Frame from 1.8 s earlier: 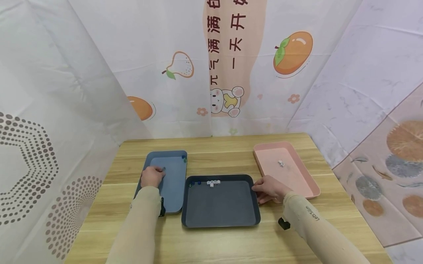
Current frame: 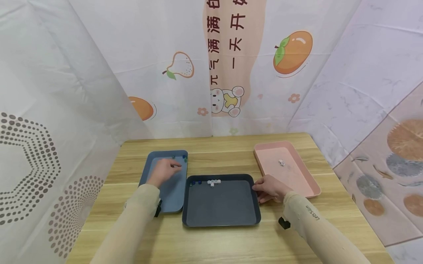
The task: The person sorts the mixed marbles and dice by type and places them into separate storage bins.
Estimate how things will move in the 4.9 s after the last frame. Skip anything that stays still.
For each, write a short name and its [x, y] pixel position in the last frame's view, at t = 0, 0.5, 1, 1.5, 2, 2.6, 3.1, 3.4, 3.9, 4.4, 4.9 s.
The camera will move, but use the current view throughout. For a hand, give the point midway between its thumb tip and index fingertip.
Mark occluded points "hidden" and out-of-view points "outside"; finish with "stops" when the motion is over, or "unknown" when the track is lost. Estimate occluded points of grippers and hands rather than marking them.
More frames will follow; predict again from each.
teal glass marble: [193, 184] [193, 184] [193, 184] [193, 184] hidden hidden hidden [192, 185] [192, 186] [190, 179] [178, 168]
left hand: [178, 168] [185, 175] [189, 184] [190, 186] [189, 188] [190, 189] [189, 191] [188, 190] [191, 190] [188, 182] [175, 169]

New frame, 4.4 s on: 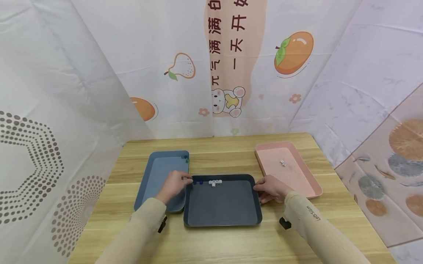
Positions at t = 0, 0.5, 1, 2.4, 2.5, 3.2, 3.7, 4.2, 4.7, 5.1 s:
teal glass marble: [192, 179] [179, 168] [169, 165] [164, 169] [164, 170] [164, 172] stops
left hand: [190, 182] [176, 169] [166, 166] [160, 171] stops

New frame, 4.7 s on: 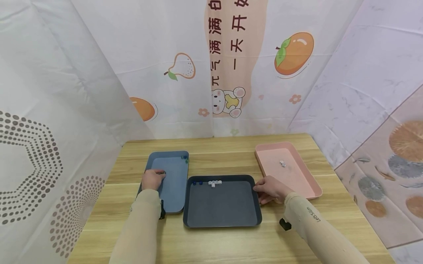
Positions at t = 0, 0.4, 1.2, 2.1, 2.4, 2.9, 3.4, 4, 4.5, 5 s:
teal glass marble: [165, 173] [167, 173] [169, 170] [178, 159] stops
left hand: [161, 175] [160, 174] [161, 172] [160, 173] [161, 172] [173, 170] [188, 174] [195, 179] [198, 183] [198, 186]

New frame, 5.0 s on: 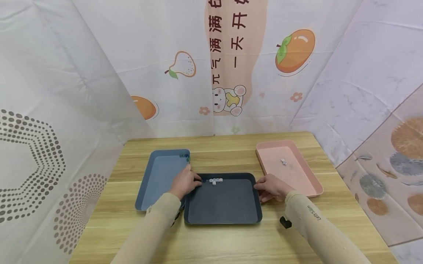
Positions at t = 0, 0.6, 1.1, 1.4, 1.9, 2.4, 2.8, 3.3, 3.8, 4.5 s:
blue glass marble: [204, 181] [207, 181] [208, 181] [208, 181] [207, 180] [208, 181] [209, 181] [209, 179] [200, 170] [174, 163]
left hand: [199, 184] [202, 183] [200, 183] [199, 183] [204, 182] [206, 183] [207, 183] [207, 182] [199, 172] [170, 163]

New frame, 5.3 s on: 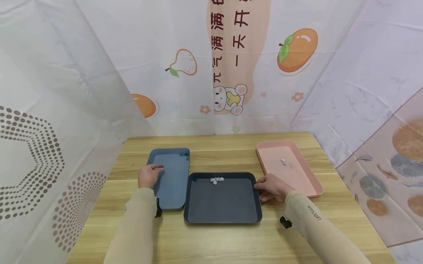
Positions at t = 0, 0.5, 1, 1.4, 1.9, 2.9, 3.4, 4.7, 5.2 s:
blue glass marble: [163, 168] [167, 169] [168, 170] [169, 171] [171, 171] [180, 155] stops
left hand: [159, 168] [162, 170] [163, 171] [165, 172] [165, 172] [165, 171] [167, 171] [183, 217] [184, 222]
right hand: [253, 190] [253, 190] [253, 190] [253, 190] [253, 190] [253, 190] [254, 190] [255, 174] [241, 176]

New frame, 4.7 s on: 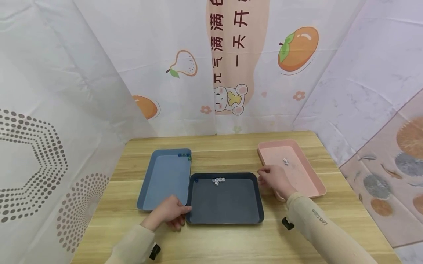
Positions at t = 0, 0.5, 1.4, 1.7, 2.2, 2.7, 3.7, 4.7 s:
right hand: [257, 174] [243, 177] [232, 186] [231, 187] [230, 187] [229, 186] [227, 187] [226, 183]

